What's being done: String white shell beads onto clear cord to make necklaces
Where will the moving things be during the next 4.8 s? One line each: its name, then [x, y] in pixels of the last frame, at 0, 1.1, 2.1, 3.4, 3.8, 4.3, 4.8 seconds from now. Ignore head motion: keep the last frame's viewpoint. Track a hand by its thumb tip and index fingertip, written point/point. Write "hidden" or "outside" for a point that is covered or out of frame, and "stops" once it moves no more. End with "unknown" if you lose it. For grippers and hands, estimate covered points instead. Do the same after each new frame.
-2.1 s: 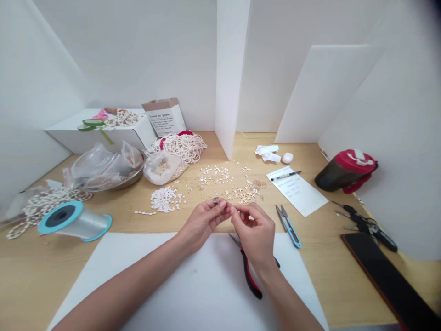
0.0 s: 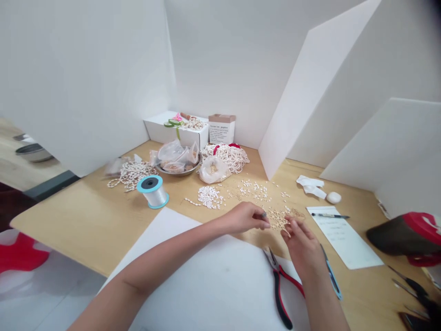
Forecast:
clear cord strung with white beads: [277, 222] [316, 228] [304, 230] [301, 225] stops
left hand: [274, 229]/[271, 231] [208, 196]/[204, 225] unknown
right hand: [292, 223]/[292, 220] [325, 226]/[325, 224] [306, 232]/[304, 229] [303, 227]/[300, 225] [304, 227]/[301, 225] [302, 227]/[299, 225] [300, 227]/[298, 225]

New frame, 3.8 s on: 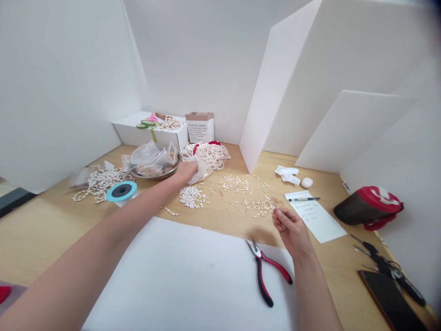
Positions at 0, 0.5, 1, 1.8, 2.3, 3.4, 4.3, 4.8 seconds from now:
clear cord strung with white beads: [276, 211] [275, 211] [274, 211] [274, 210] [274, 210] [230, 225] [228, 226] [226, 226]
left hand: [198, 172]/[196, 167] [202, 169]/[200, 171] [217, 197]/[215, 199] [216, 195]/[214, 198] [216, 197]/[214, 199] [222, 221]/[225, 220] [222, 225]/[225, 222] [222, 223]/[225, 224]
right hand: [277, 213]/[275, 211] [275, 213]/[274, 212] [274, 213]/[273, 212] [275, 213]/[274, 211] [274, 213]/[274, 212] [234, 228]/[231, 228] [232, 230]/[228, 230] [231, 230]/[228, 230]

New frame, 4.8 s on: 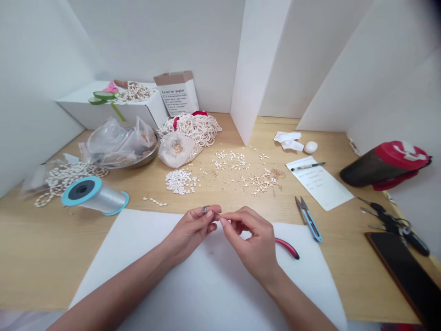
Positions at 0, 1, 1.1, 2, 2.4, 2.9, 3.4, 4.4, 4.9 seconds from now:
clear cord strung with white beads: [219, 216] [218, 216] [218, 216] [219, 212] [218, 211] [214, 217] [157, 192] [209, 197] [230, 191]
left hand: [213, 213]/[219, 212] [218, 215]/[223, 213] [218, 214]/[222, 212] [212, 215]/[215, 214] [215, 215]/[213, 217] [183, 196]/[183, 209] [48, 168]/[63, 179] [199, 202]/[202, 195] [188, 202]/[189, 203]
right hand: [226, 222]/[221, 222] [223, 220]/[219, 222] [222, 219]/[219, 220] [223, 218]/[220, 215] [221, 219]/[221, 216] [231, 223]/[228, 222] [197, 200]/[195, 201] [218, 192]/[219, 190] [270, 175]/[268, 175]

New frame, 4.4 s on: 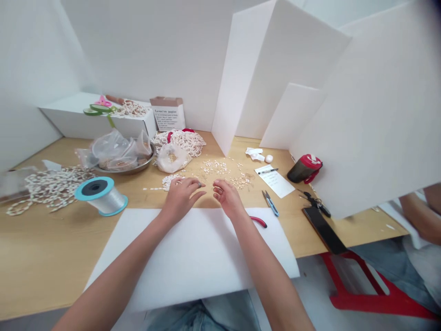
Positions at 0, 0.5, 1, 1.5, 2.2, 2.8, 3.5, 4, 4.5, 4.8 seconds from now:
clear cord strung with white beads: [209, 187] [222, 185] [188, 173] [195, 173] [202, 186] [224, 191] [254, 189] [246, 210] [261, 218] [260, 219]
left hand: [203, 190]/[204, 187] [197, 190]/[195, 193] [162, 165]/[162, 166] [183, 176]/[183, 175] [200, 191]/[200, 193] [202, 202]/[199, 204] [196, 202]/[196, 203] [177, 181]/[177, 180] [183, 184]/[181, 186] [174, 176]/[172, 179]
right hand: [216, 182]/[216, 183] [246, 174]/[244, 175] [213, 176]/[213, 175] [208, 176]/[205, 175] [204, 186]/[204, 185] [248, 186]/[246, 183] [265, 189]/[265, 188] [248, 212]/[247, 211] [263, 219]/[262, 219] [262, 220]/[262, 219]

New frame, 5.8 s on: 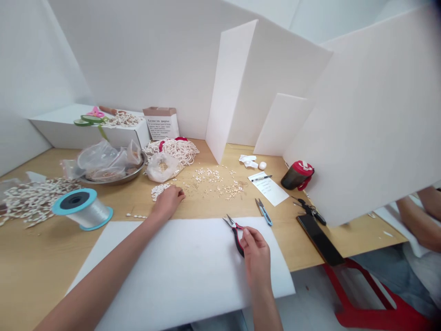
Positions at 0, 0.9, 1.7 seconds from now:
clear cord strung with white beads: [244, 230] [200, 191] [201, 193]
left hand: [183, 195]/[182, 199] [195, 191]/[194, 190] [196, 193]/[194, 191]
right hand: [246, 231]/[244, 230] [203, 191]/[201, 192] [203, 193]/[201, 193]

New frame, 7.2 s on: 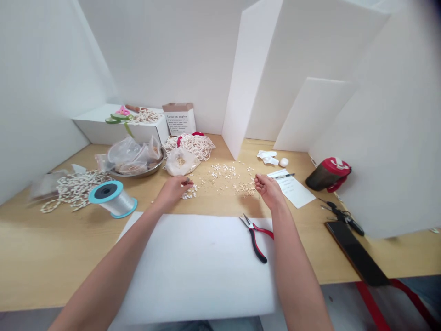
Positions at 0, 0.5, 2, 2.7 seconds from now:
clear cord strung with white beads: [256, 177] [259, 174] [222, 184] [225, 186]
left hand: [193, 186]/[192, 186] [209, 187]/[209, 189] [222, 184]/[223, 186] [222, 183]/[222, 184]
right hand: [257, 175]/[258, 177] [260, 174]/[259, 177] [227, 186]/[223, 185] [226, 187]/[228, 189]

